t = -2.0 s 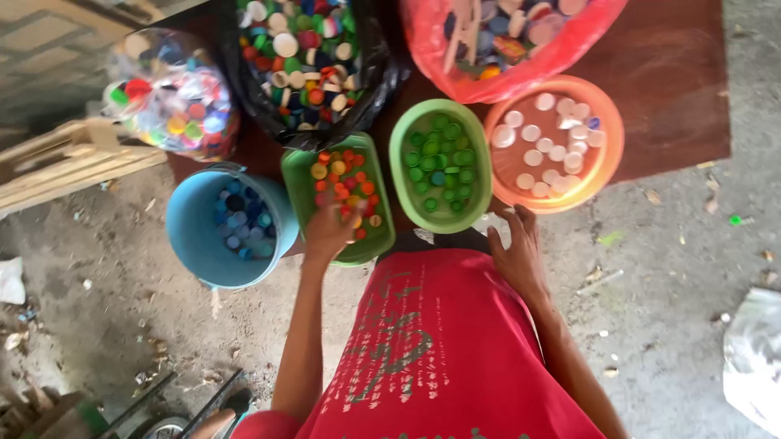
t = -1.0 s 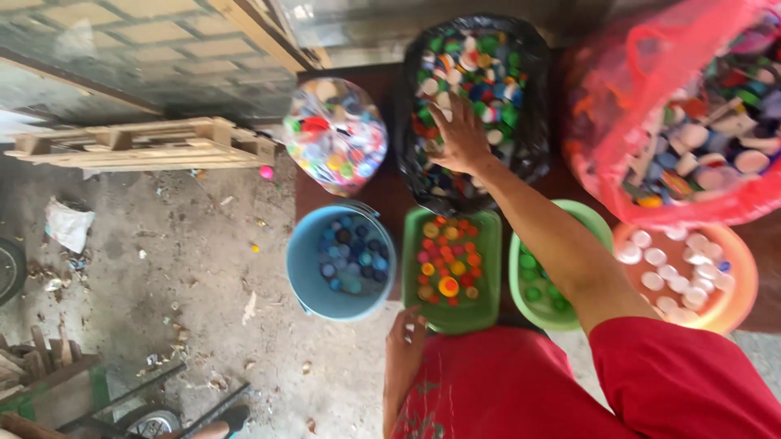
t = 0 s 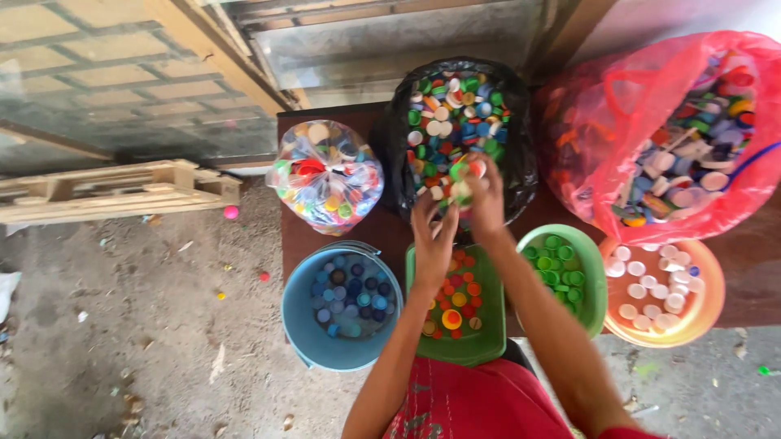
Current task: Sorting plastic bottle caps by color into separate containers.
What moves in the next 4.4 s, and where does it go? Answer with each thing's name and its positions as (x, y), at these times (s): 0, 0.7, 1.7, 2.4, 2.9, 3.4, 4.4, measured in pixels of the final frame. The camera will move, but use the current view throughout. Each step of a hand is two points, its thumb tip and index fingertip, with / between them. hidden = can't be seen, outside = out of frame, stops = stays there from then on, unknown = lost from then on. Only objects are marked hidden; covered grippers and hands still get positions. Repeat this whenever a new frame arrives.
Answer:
handful of mixed bottle caps: (465, 177) (450, 182) (459, 187) (471, 208) (542, 283) (595, 311) (594, 320)
left hand: (454, 213)/(435, 191) (430, 175)/(456, 167) (431, 172)/(446, 164) (452, 189)/(469, 186) (525, 261)/(544, 262) (575, 287)/(591, 289) (580, 293)/(593, 299)
right hand: (461, 177)/(464, 162) (451, 186)/(444, 165) (512, 184)/(494, 172) (520, 215)/(505, 210) (660, 295)/(657, 283) (656, 321)/(660, 288) (654, 316)/(660, 288)

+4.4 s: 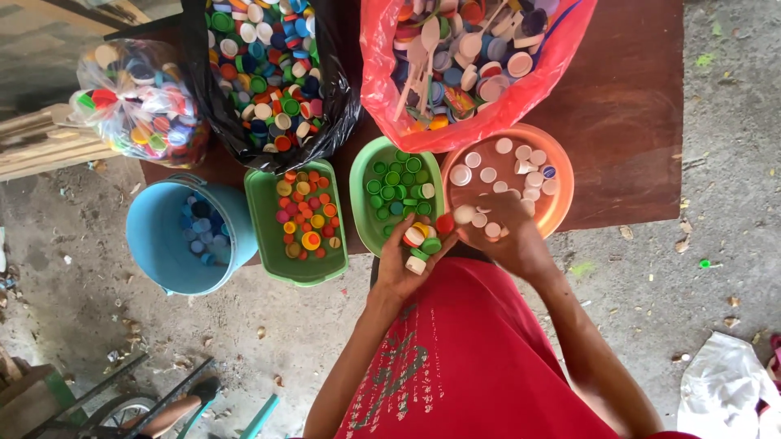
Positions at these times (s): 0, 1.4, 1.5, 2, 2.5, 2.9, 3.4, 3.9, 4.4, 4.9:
handful of mixed bottle caps: (422, 241) (334, 252) (327, 251) (300, 245) (288, 253) (307, 248) (352, 241) (367, 233) (339, 236) (317, 234)
left hand: (410, 215)/(423, 219) (314, 234)/(324, 231) (305, 234)/(315, 234) (281, 222)/(297, 223) (275, 225)/(295, 226) (299, 217)/(317, 222) (348, 211)/(365, 218) (363, 204)/(382, 212) (334, 209)/(356, 211) (302, 212)/(326, 205)
right hand: (462, 235)/(475, 203) (427, 179)/(422, 157) (428, 178)/(428, 160) (304, 219)/(297, 201) (264, 262)/(258, 238) (274, 260)/(268, 234) (331, 264)/(331, 226) (454, 224)/(472, 200) (339, 235)/(331, 202) (309, 230)/(301, 203)

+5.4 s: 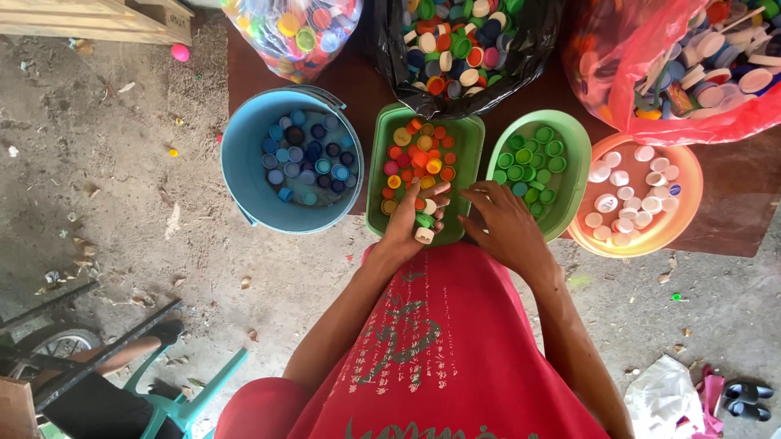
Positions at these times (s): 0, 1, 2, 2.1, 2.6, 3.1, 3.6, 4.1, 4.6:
handful of mixed bottle caps: (425, 219) (422, 241) (436, 238) (446, 237) (494, 223) (503, 222) (497, 221) (501, 221) hidden
left hand: (415, 179)/(448, 186) (409, 196)/(436, 223) (438, 203)/(448, 232) (444, 198)/(456, 230) (484, 182)/(504, 204) (482, 178)/(511, 204) (485, 192)/(505, 199) (499, 203)/(503, 203) (558, 173)/(565, 178)
right hand: (461, 221)/(460, 193) (433, 225)/(436, 201) (495, 217)/(503, 198) (497, 223)/(501, 205) (555, 239)/(561, 223) (567, 234)/(571, 218) (577, 234)/(578, 218) (585, 236)/(582, 222) (577, 247)/(580, 227)

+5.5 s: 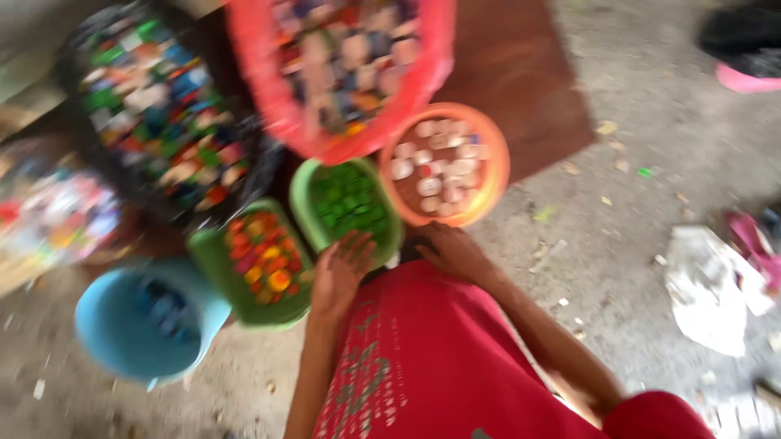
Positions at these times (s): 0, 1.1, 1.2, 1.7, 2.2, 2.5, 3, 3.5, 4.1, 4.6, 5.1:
handful of mixed bottle caps with orange and blue caps: hidden hidden hidden hidden (206, 115) (206, 120) (170, 181) (181, 179) (186, 193) (190, 190) (183, 194)
left hand: (335, 243)/(355, 233) (277, 346)/(279, 340) (294, 359)/(290, 345) (289, 365)/(286, 353) (259, 359)/(265, 348) (229, 334)/(251, 332) (141, 203)/(169, 169) (154, 166)/(168, 155) (163, 171)/(181, 163) (177, 173)/(198, 165) (164, 174)/(180, 155)
right hand: (421, 249)/(419, 234) (202, 177)/(173, 145) (232, 180)/(196, 141) (237, 154)/(212, 118) (196, 125)/(208, 95) (190, 129)/(202, 107) (148, 195)/(164, 170) (162, 204)/(170, 170) (186, 181)/(177, 168) (175, 187)/(167, 168) (172, 187)/(163, 165)

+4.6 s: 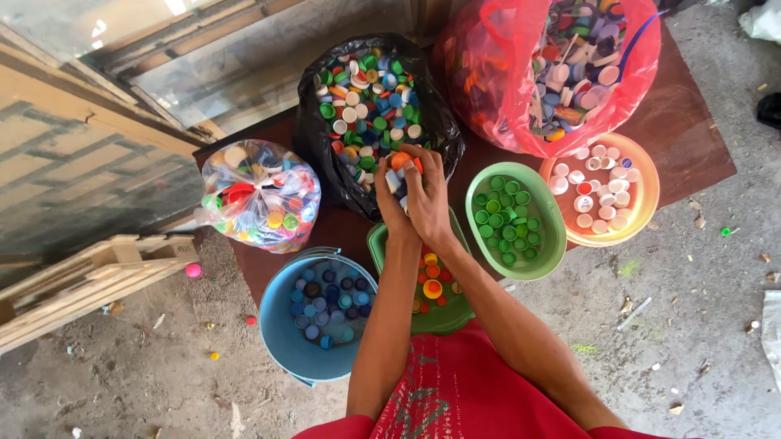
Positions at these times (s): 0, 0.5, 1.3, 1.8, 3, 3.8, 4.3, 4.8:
handful of mixed bottle caps with orange and blue caps: (402, 176) (400, 177) (412, 183) (398, 188) (378, 230) (382, 237) stops
small bunch of green and white caps: hidden hidden hidden (441, 191) (519, 228) (517, 233) (526, 228) (519, 221)
left hand: (380, 165)/(398, 159) (374, 162)/(388, 149) (381, 167)/(401, 155) (370, 170)/(388, 160) (354, 211)/(369, 205) (359, 218)/(375, 210) (358, 223)/(373, 215) (357, 224)/(372, 218)
right hand: (412, 164)/(404, 149) (426, 158)/(406, 145) (464, 165)/(440, 154) (450, 170)/(438, 164) (526, 219)/(507, 203) (519, 215)/(510, 207) (504, 223)/(518, 210) (521, 215)/(525, 210)

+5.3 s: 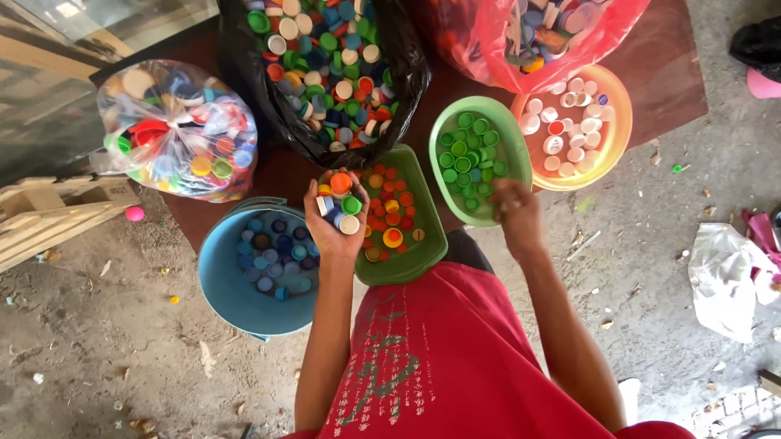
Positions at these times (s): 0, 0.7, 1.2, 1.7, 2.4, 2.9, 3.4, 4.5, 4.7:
handful of mixed bottle caps with orange and blue caps: (339, 202) (388, 216) (388, 262) (381, 296) (378, 287) (374, 284) (375, 282) (366, 245) (374, 243)
small bunch of green and white caps: (519, 182) (549, 185) (521, 178) (411, 200) (407, 214) (420, 201) hidden (488, 186) (494, 195)
left hand: (312, 184)/(329, 176) (360, 200)/(370, 188) (357, 256)/(367, 237) (350, 300)/(357, 284) (351, 293)/(358, 277) (340, 283)/(350, 267) (342, 279)/(353, 264) (336, 235)/(347, 223) (344, 235)/(355, 220)
right hand: (500, 189)/(492, 186) (560, 164)/(541, 164) (527, 156)/(514, 157) (398, 228)/(401, 194) (398, 233)/(405, 211) (408, 185)/(424, 194) (413, 196)/(429, 201) (501, 172)/(477, 188) (486, 202)/(488, 185)

